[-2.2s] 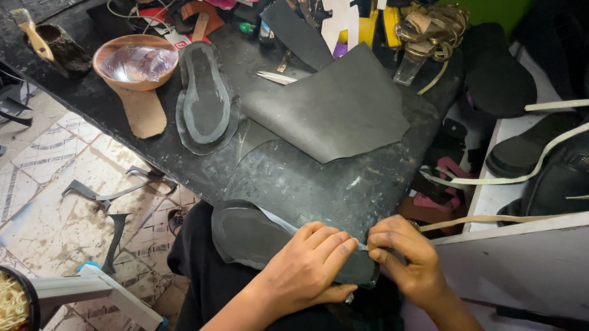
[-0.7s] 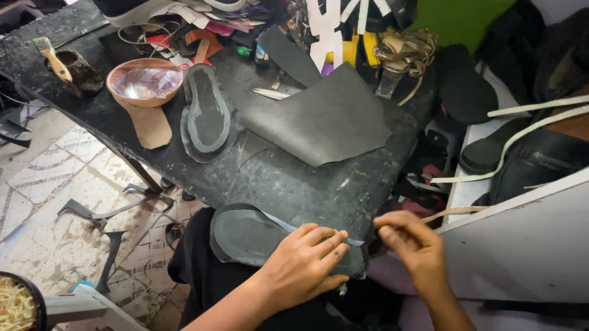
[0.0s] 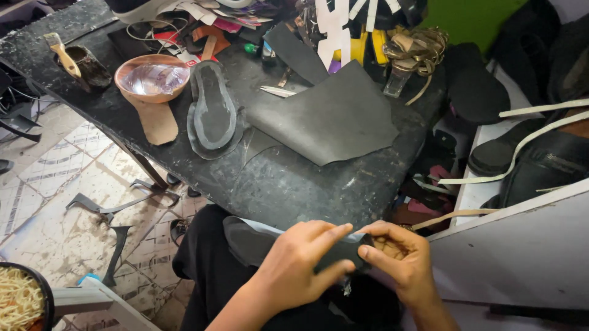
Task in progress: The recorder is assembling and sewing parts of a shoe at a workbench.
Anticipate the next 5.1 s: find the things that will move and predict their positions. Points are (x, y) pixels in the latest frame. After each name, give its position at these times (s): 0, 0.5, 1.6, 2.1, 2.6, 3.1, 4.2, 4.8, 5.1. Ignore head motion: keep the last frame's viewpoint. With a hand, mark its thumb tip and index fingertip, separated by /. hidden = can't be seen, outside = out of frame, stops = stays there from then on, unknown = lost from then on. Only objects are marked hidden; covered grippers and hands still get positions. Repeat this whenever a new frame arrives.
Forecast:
black leather-covered insole: (276, 248) (309, 280) (327, 283) (324, 282) (325, 282) (321, 284) (302, 284) (287, 288) (288, 288)
left hand: (349, 269)/(349, 226) (314, 229)/(310, 217) (319, 254)/(316, 244) (324, 256)/(317, 242) (321, 252)/(314, 245) (320, 250)/(316, 243) (292, 239)/(292, 232) (273, 231)/(272, 229) (248, 226)/(265, 222)
right hand: (365, 251)/(362, 233) (339, 227)/(330, 204) (323, 231)/(322, 229) (324, 238)/(320, 239) (324, 237)/(326, 239) (319, 242)/(318, 236) (316, 244)/(313, 220) (304, 250)/(297, 236) (309, 246)/(298, 236)

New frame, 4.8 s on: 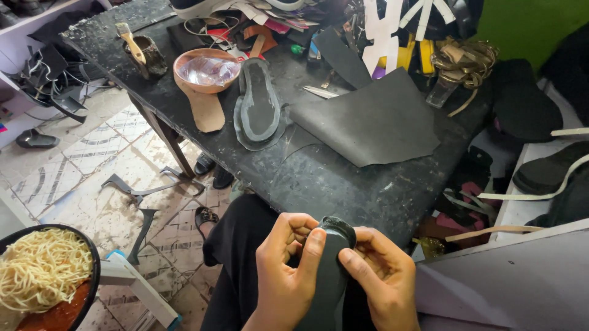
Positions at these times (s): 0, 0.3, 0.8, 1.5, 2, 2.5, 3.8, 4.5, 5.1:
black leather-covered insole: (329, 290) (328, 289) (321, 294) (319, 297) (318, 296) (316, 294) (306, 281) (310, 292) (301, 294)
left hand: (320, 231)/(318, 229) (297, 223)/(313, 222) (302, 226)/(304, 229) (328, 240)/(328, 234) (331, 244)/(326, 241) (326, 240)/(324, 243) (306, 219)/(311, 221) (318, 224)/(320, 226) (311, 222)/(313, 222)
right hand: (346, 254)/(339, 239) (351, 251)/(340, 240) (340, 259)/(333, 247) (337, 256)/(337, 237) (330, 261)/(339, 240) (328, 264)/(337, 246) (353, 263)/(346, 228) (326, 248)/(327, 252) (313, 267)/(302, 247)

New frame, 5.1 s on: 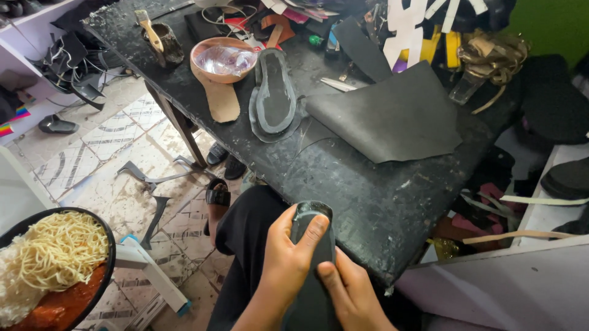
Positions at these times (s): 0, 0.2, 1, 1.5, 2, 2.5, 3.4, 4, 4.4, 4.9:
black leather-covered insole: (311, 290) (311, 285) (332, 296) (329, 297) (330, 296) (328, 296) (329, 291) (333, 295) (339, 296) (339, 293)
left hand: (324, 218)/(325, 218) (316, 214)/(320, 216) (337, 243)/(338, 244) (340, 243)/(338, 247) (341, 244)/(335, 249) (340, 239)/(339, 241) (335, 238)/(339, 234) (339, 244)/(338, 244) (346, 246)/(342, 244) (343, 246)/(339, 244)
right hand: (323, 263)/(312, 243) (338, 272)/(332, 259) (343, 258)/(352, 243) (337, 260)/(347, 248) (337, 260)/(348, 251) (335, 265)/(343, 252) (342, 254)/(347, 228) (342, 261)/(349, 242) (343, 247)/(351, 236) (356, 243)/(359, 234)

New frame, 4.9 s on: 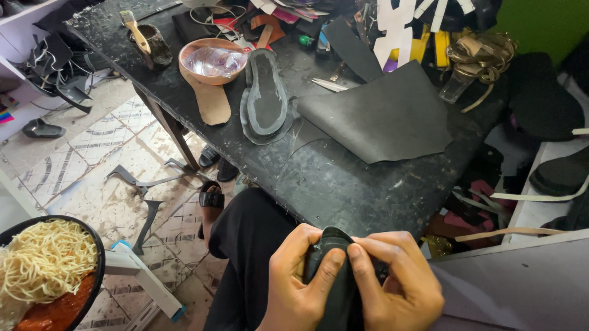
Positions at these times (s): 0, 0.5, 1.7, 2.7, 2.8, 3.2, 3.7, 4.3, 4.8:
black leather-covered insole: (338, 302) (337, 301) (343, 300) (346, 301) (345, 302) (339, 301) (324, 307) (324, 296) (324, 296)
left hand: (341, 252)/(337, 251) (336, 246)/(329, 245) (347, 255)/(340, 251) (346, 250)/(337, 248) (346, 251)/(337, 248) (339, 248)/(334, 248) (327, 244)/(327, 247) stops
right hand: (354, 249)/(357, 240) (351, 245)/(358, 243) (365, 243)/(364, 248) (361, 252)/(367, 247) (358, 249)/(366, 246) (356, 263)/(356, 244) (324, 277)/(333, 257) (343, 247)/(337, 249) (369, 254)/(338, 251)

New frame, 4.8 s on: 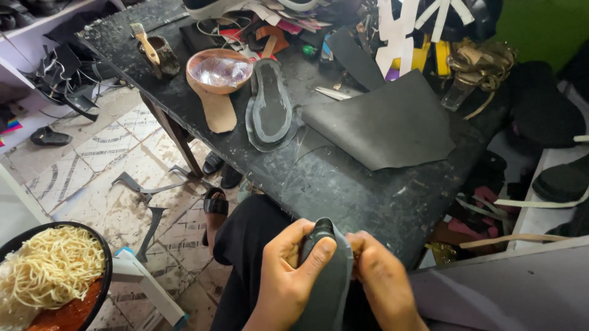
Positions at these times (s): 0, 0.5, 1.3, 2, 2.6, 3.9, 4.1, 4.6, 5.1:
black leather-covered insole: (327, 292) (324, 297) (318, 288) (337, 285) (344, 292) stops
left hand: (332, 243)/(331, 246) (329, 244)/(330, 241) (324, 236)/(330, 230) (343, 241)/(339, 235) (353, 252)/(349, 235) (343, 250)/(344, 244) (339, 249)/(339, 244) (346, 249)/(341, 247) (347, 250)/(342, 244)
right hand: (370, 252)/(339, 249) (339, 251)/(342, 250) (351, 251)/(338, 262) (360, 251)/(354, 233) (357, 241)/(363, 231) (356, 254)/(354, 236) (347, 258)/(351, 237) (360, 260)/(369, 258) (364, 266)/(363, 237)

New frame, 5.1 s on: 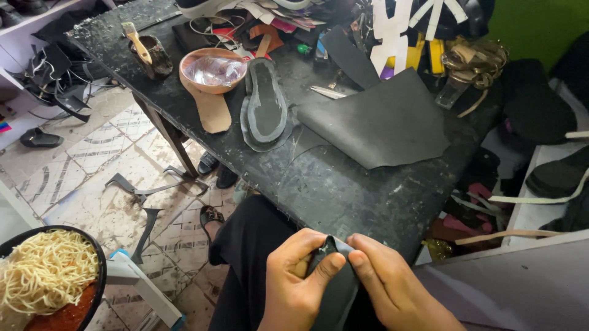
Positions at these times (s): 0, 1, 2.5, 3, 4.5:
black leather-covered insole: (337, 300) (326, 304) (319, 274) (347, 266) (342, 278)
left hand: (344, 257)/(339, 251) (338, 257)/(337, 251) (298, 217)/(330, 213) (313, 194)/(326, 188) (315, 213)/(323, 213)
right hand: (361, 273)/(360, 243) (338, 281)/(335, 268) (329, 284)/(313, 273) (361, 252)/(361, 242) (351, 264)/(338, 256)

